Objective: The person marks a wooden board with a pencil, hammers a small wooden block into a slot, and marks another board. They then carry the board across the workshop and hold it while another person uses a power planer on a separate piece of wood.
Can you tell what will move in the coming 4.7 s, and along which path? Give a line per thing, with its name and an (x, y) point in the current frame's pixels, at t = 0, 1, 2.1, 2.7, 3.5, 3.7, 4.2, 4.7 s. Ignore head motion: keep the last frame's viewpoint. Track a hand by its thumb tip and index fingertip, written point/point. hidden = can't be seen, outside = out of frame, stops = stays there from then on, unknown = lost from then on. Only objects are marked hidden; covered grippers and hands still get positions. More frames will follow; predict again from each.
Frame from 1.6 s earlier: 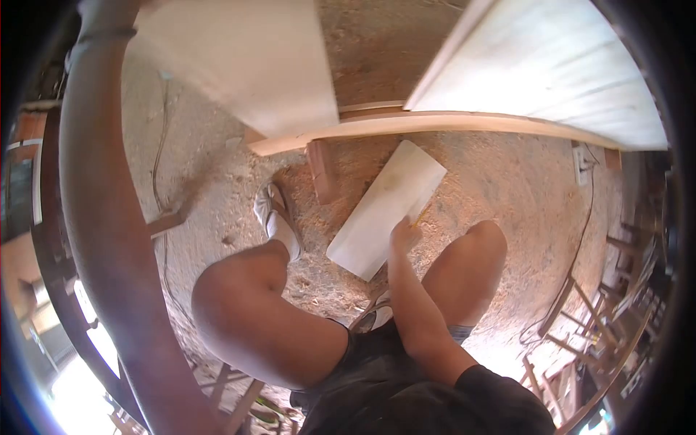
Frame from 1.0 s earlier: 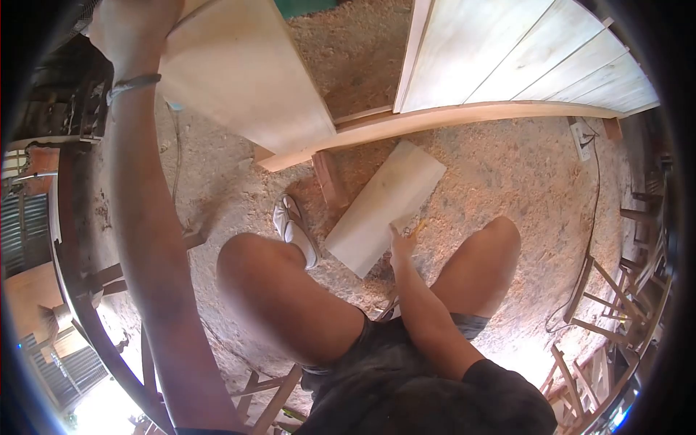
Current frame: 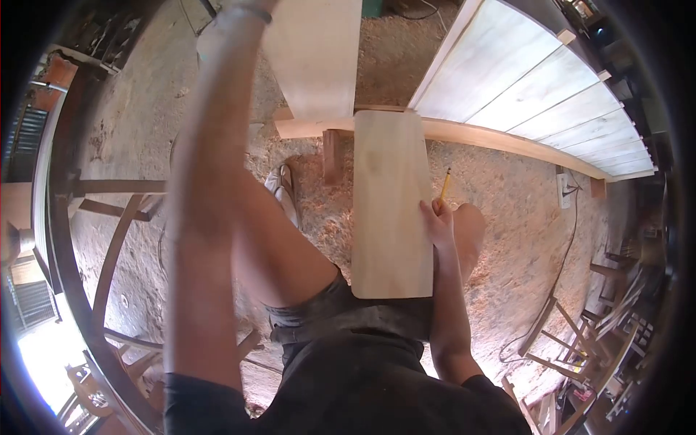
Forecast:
yellow pencil: (444, 187) (437, 186) (434, 189) stops
left hand: outside (364, 131)/(346, 118) (356, 127)/(346, 115) (364, 126)/(356, 117) (361, 127)/(356, 117) (364, 127)/(360, 117) (370, 140)/(342, 130) (377, 144)/(349, 131)

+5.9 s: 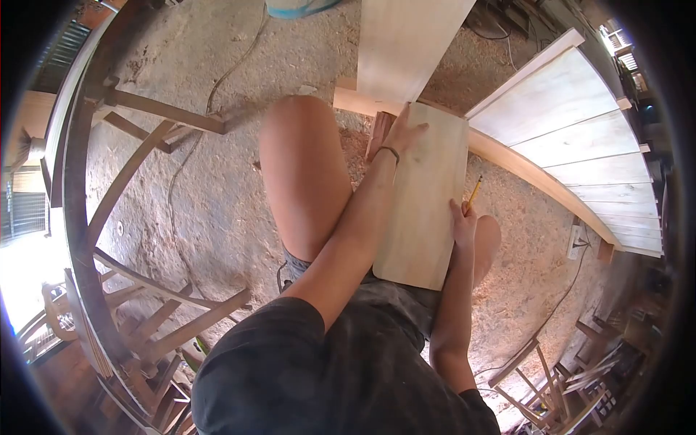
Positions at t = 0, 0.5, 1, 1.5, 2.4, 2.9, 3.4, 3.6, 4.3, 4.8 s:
yellow pencil: (473, 195) (473, 194) (473, 195) (476, 195) (477, 196) (474, 199) (472, 195) (491, 200) (499, 133) (494, 127)
left hand: (431, 124)/(409, 102) (430, 124)/(411, 104) (430, 126)/(408, 104) (435, 129)/(403, 110) (430, 133)/(422, 125) (431, 136)/(409, 128) (429, 148)/(399, 121) stops
right hand: (453, 200)/(461, 211) (452, 200)/(459, 211) (453, 200)/(459, 211) (455, 199)/(462, 210) (455, 198)/(463, 213) (453, 201)/(459, 212) (453, 202)/(454, 213) (482, 193)/(470, 198) (486, 121)/(480, 124) (483, 121)/(481, 124)

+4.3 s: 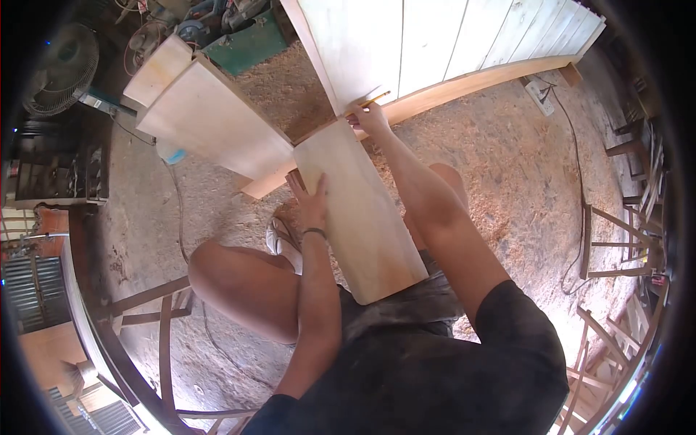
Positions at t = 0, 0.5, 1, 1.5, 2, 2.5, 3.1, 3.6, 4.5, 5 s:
short pale wooden board: (358, 210) (359, 211) (359, 211) (357, 210) (359, 209) (368, 199) (426, 210) (426, 213) (441, 206) (440, 210)
yellow pencil: (371, 101) (364, 101) (369, 105) (393, 133) (435, 182) (456, 199) (536, 221) (492, 231) (513, 249) (503, 245)
left hand: (324, 176)/(288, 174) (327, 176)/(290, 174) (325, 176)/(290, 174) (327, 176)/(293, 174) (327, 175)/(291, 175) (342, 165)/(337, 170) (454, 201)/(441, 179) (414, 189)/(395, 168) (430, 207)/(411, 181) (427, 208)/(419, 191)
right hand: (350, 105)/(352, 111) (350, 107)/(353, 110) (352, 111)/(357, 114) (379, 135)/(379, 137) (420, 182)/(414, 188) (447, 185)/(443, 185) (523, 215)/(514, 196) (469, 227)/(467, 226) (505, 236)/(500, 231) (498, 238)/(488, 238)

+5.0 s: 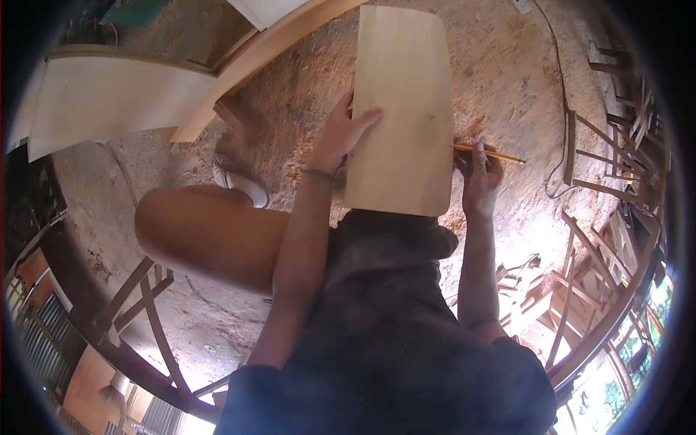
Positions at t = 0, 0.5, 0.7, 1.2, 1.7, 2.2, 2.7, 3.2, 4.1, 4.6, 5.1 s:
short pale wooden board: (401, 111) (406, 113) (405, 115) (409, 116) (410, 115) (410, 116) (414, 115) (421, 118) (395, 89) (364, 108) (315, 121)
yellow pencil: (488, 153) (494, 176) (487, 187) (489, 195) (484, 205) (492, 168) (485, 145) (499, 39) (475, 118) (510, 198) (521, 243)
left hand: (383, 110)/(371, 90) (391, 117)/(371, 96) (391, 117)/(376, 98) (392, 115)/(377, 93) (395, 115)/(379, 91) (393, 116)/(380, 93) (394, 122)/(386, 98) (399, 131)/(388, 102) (367, 97)/(357, 87) (341, 101)/(338, 97) (281, 111)/(272, 90)
right hand: (482, 145)/(469, 143) (489, 173)/(474, 172) (478, 177)/(470, 176) (467, 185)/(473, 189) (457, 197)/(468, 201) (463, 159)/(474, 164) (469, 133)/(476, 139) (478, 31)/(486, 38) (468, 132)/(461, 142) (500, 187)/(470, 202) (507, 260)/(472, 273)

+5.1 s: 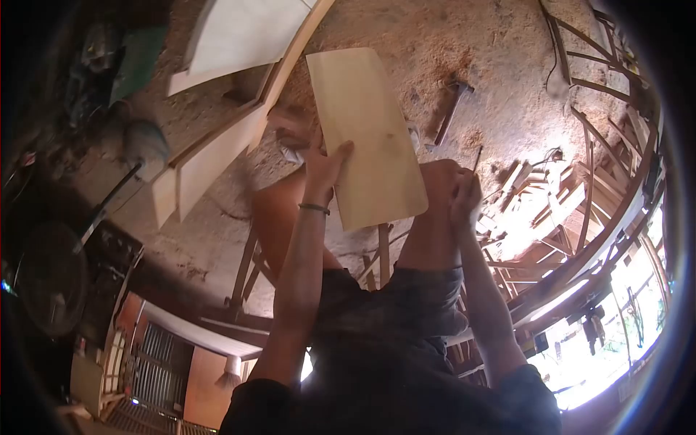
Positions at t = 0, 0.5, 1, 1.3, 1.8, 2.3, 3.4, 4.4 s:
short pale wooden board: (365, 138) (383, 238) (353, 250) (380, 265) (456, 294) (426, 279) (351, 300) (238, 303)
yellow pencil: (476, 163) (502, 245) (451, 329) (479, 313) hidden hidden hidden hidden
left hand: (352, 143)/(336, 125) (362, 252)/(338, 219) (341, 254)/(325, 255) (379, 272)/(359, 267) (450, 312)/(432, 302) (416, 293)/(409, 283) (349, 314)/(360, 308) (254, 316)/(265, 307)
right hand: (469, 173)/(454, 182) (504, 259)/(495, 256) (446, 332)/(441, 334) (472, 317)/(470, 316) (580, 275)/(578, 275) (581, 265)/(580, 265) (335, 419)/(322, 411) outside

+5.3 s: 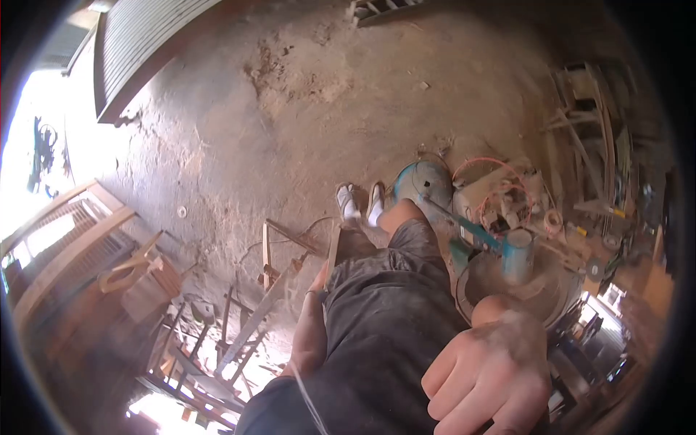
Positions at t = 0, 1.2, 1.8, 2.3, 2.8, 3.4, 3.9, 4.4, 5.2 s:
short pale wooden board: (332, 259) (344, 229) (349, 272) (369, 305) (414, 331) (469, 362) (498, 365) (520, 348) (523, 346)
left hand: (331, 267)/(329, 260) (352, 240)/(361, 237) (355, 282)/(357, 264) (373, 303)/(380, 288) (416, 330)/(420, 313) (458, 369)/(464, 367) (499, 364)/(500, 360) (517, 350)/(517, 346) (520, 350)/(518, 349)
right hand: outside (384, 117)/(411, 130) (260, 245)/(265, 234) (334, 321)/(339, 304) (396, 345)/(398, 339) (463, 368)/(461, 367) (483, 380)/(481, 378) (458, 385)/(459, 386) (501, 377)/(501, 378)

